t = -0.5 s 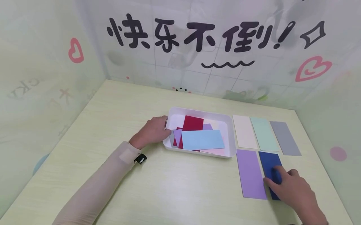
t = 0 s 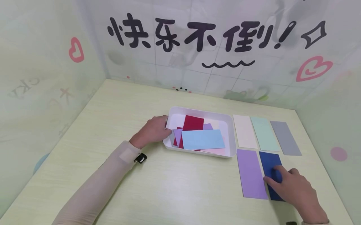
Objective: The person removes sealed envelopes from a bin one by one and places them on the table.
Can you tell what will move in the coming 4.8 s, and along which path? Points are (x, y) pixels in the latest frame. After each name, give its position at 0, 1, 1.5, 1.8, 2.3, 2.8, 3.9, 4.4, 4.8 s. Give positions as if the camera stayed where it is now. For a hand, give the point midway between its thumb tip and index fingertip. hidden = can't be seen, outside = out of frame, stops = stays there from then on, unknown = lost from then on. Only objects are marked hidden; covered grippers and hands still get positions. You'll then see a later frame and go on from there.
light blue envelope: (203, 139) (203, 139) (203, 140) (203, 140) (203, 140) (203, 137) (226, 132) (242, 138) (266, 154)
right hand: (264, 172) (222, 134) (199, 140) (196, 144) (196, 145) (196, 143) (222, 138) (238, 143) (260, 155)

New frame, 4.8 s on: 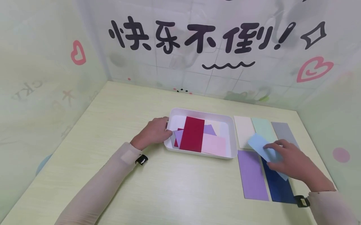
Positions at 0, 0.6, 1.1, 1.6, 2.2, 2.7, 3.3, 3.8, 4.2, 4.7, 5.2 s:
light blue envelope: (267, 154) (300, 178) (305, 184) stops
dark red envelope: (192, 134) (192, 134) (192, 134) (192, 134) (192, 134) (192, 134) (192, 134) (192, 134) (192, 134) (199, 140) (202, 139)
left hand: (166, 128) (166, 128) (166, 128) (166, 128) (166, 128) (165, 128) (166, 128) (163, 122) (183, 122) (195, 138) (194, 135)
right hand: (261, 156) (291, 175) (295, 180) (294, 178) (277, 153) (236, 131) (220, 126) stops

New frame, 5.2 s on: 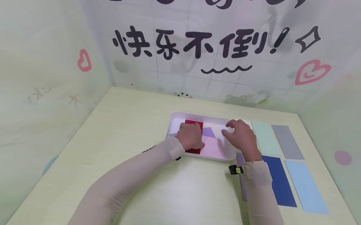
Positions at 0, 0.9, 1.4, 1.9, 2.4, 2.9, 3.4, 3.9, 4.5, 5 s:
dark red envelope: (193, 137) (198, 136) (193, 126) (163, 111) (136, 106) (123, 111) (121, 112) stops
left hand: (194, 137) (197, 135) (194, 126) (162, 109) (134, 106) (121, 111) (119, 113) (119, 113) (144, 102) (181, 116)

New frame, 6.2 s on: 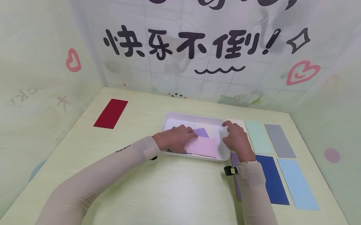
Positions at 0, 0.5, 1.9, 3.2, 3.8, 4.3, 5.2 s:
pink envelope: (196, 146) (196, 145) (173, 114) (131, 116) stops
purple envelope: (201, 133) (201, 133) (201, 133) (201, 133) (201, 133) (201, 133) (192, 140)
left hand: (188, 145) (188, 144) (166, 117) (127, 123) (141, 115) (176, 124) (186, 143)

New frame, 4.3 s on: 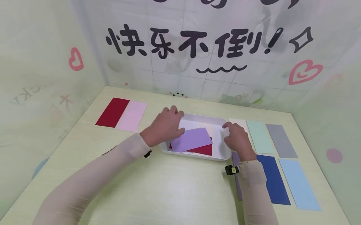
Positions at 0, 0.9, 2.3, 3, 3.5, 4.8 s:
purple envelope: (191, 140) (192, 138) (182, 119) (155, 114) (156, 119) (156, 120)
left hand: (177, 122) (187, 142) (176, 120) (151, 113) (151, 118) (183, 131)

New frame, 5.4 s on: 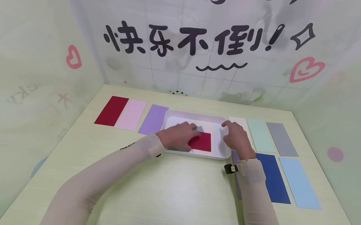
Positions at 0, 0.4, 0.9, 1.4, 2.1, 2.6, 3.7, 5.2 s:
dark red envelope: (191, 140) (191, 140) (193, 137) (182, 131) (129, 132) (91, 148) (84, 146) (84, 146)
left hand: (190, 142) (190, 142) (191, 139) (178, 133) (128, 132) (94, 140) (124, 128) (187, 141)

